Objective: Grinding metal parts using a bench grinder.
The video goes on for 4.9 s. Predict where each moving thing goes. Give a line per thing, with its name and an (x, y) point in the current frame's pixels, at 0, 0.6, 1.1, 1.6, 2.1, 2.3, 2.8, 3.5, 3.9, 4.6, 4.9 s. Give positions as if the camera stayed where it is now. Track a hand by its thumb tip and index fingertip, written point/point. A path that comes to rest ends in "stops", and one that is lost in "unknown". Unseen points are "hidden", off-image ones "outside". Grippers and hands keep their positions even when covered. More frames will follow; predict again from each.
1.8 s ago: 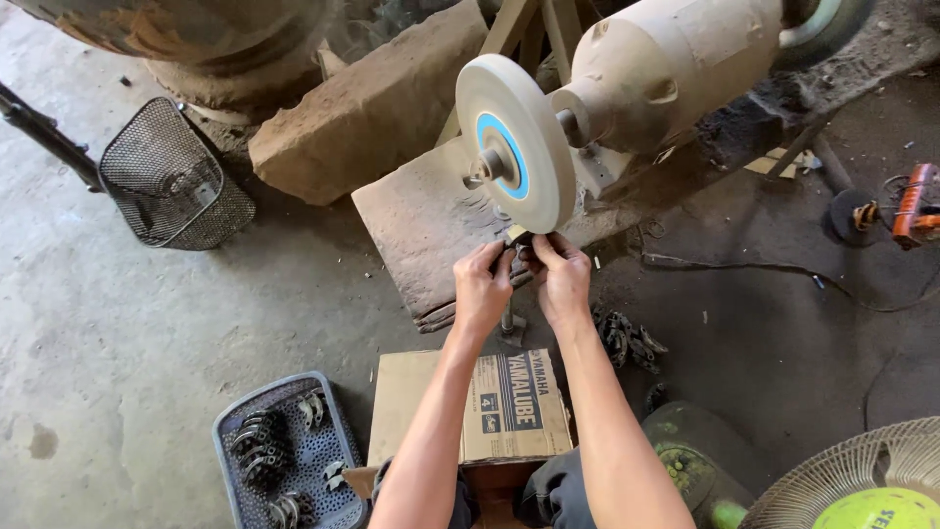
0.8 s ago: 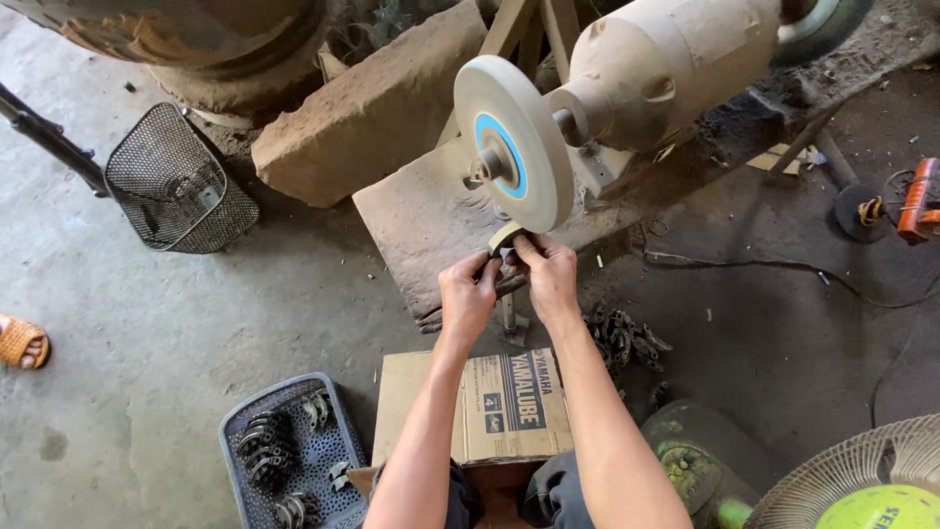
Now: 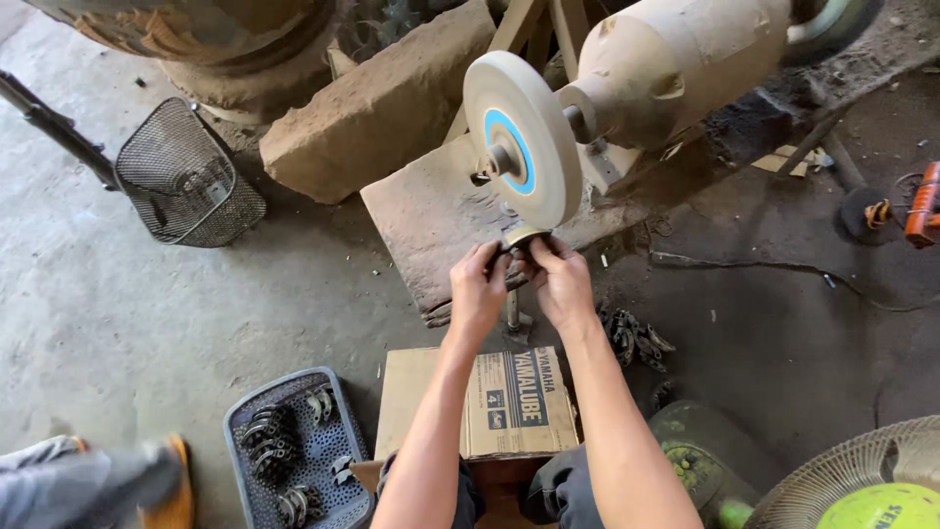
curved metal brake shoe: (521, 237) (540, 236) (528, 235) (540, 243) (534, 239) (525, 229) (518, 236) (510, 242) (550, 236) (521, 240) (521, 243)
left hand: (505, 255)/(502, 245) (538, 238)/(533, 236) (517, 253)/(514, 246) (534, 251)/(532, 248) (527, 251)/(524, 246) (511, 251)/(508, 249) (498, 256)/(498, 247) (490, 259)/(489, 247) (528, 239)/(532, 243) (516, 262)/(519, 268) (501, 265)/(501, 256)
right hand: (535, 240)/(527, 232) (571, 226)/(560, 221) (549, 235)/(541, 229) (565, 228)/(557, 221) (557, 231)/(549, 224) (545, 233)/(537, 228) (531, 241)/(522, 234) (525, 248)/(516, 239) (565, 242)/(555, 241) (541, 233)/(531, 232) (537, 243)/(527, 240)

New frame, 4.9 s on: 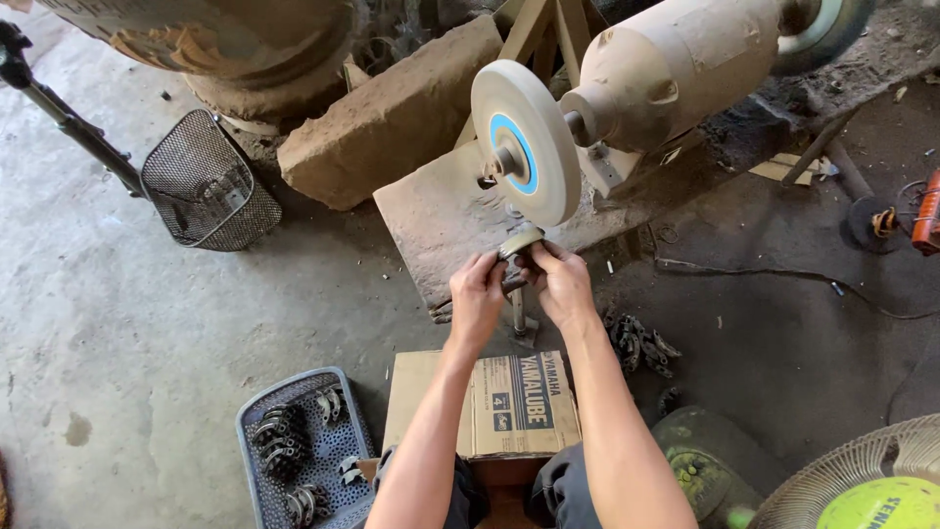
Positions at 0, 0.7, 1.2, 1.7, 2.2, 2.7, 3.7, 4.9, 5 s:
curved metal brake shoe: (520, 242) (526, 233) (433, 277) (329, 417) (296, 413) (277, 400) hidden hidden hidden
curved metal brake shoe: hidden hidden hidden hidden hidden hidden hidden (626, 286) (609, 276)
left hand: (501, 264)/(501, 255) (507, 252)/(509, 237) (446, 314)/(442, 294) (348, 423)/(345, 419) (313, 407)/(314, 413) (290, 389)/(292, 393) (643, 334)/(637, 314) (612, 318)/(600, 292) (593, 301)/(585, 286)
right hand: (535, 243)/(526, 240) (546, 229)/(537, 227) (446, 273)/(436, 276) (352, 365)/(350, 361) (360, 352)/(361, 349) (359, 350)/(363, 345) (672, 343)/(675, 341) (646, 261)/(646, 288) (632, 252)/(624, 277)

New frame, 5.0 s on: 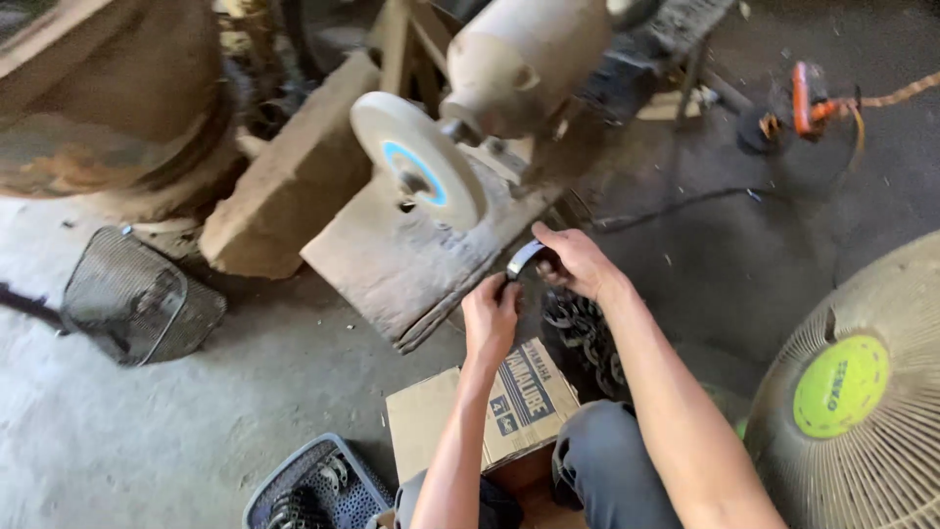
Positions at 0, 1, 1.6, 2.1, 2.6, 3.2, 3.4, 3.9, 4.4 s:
curved metal brake shoe: (524, 257) (469, 240) (467, 240) (471, 242) (451, 242) (460, 235) (466, 239) (460, 241) (440, 248)
left hand: (516, 284)/(507, 273) (461, 240)/(461, 239) (462, 243)/(461, 242) (463, 244)/(462, 241) (439, 265)/(434, 256) (460, 252)/(460, 250) (461, 245)/(462, 245) (462, 255)/(461, 251) (436, 271)/(434, 265)
right hand: (537, 230)/(538, 253) (490, 223)/(483, 221) (486, 221)/(479, 222) (488, 221)/(481, 221) (465, 238)/(458, 237) (476, 223)/(471, 221) (485, 224)/(479, 222) (477, 226)/(472, 224) (454, 244)/(447, 238)

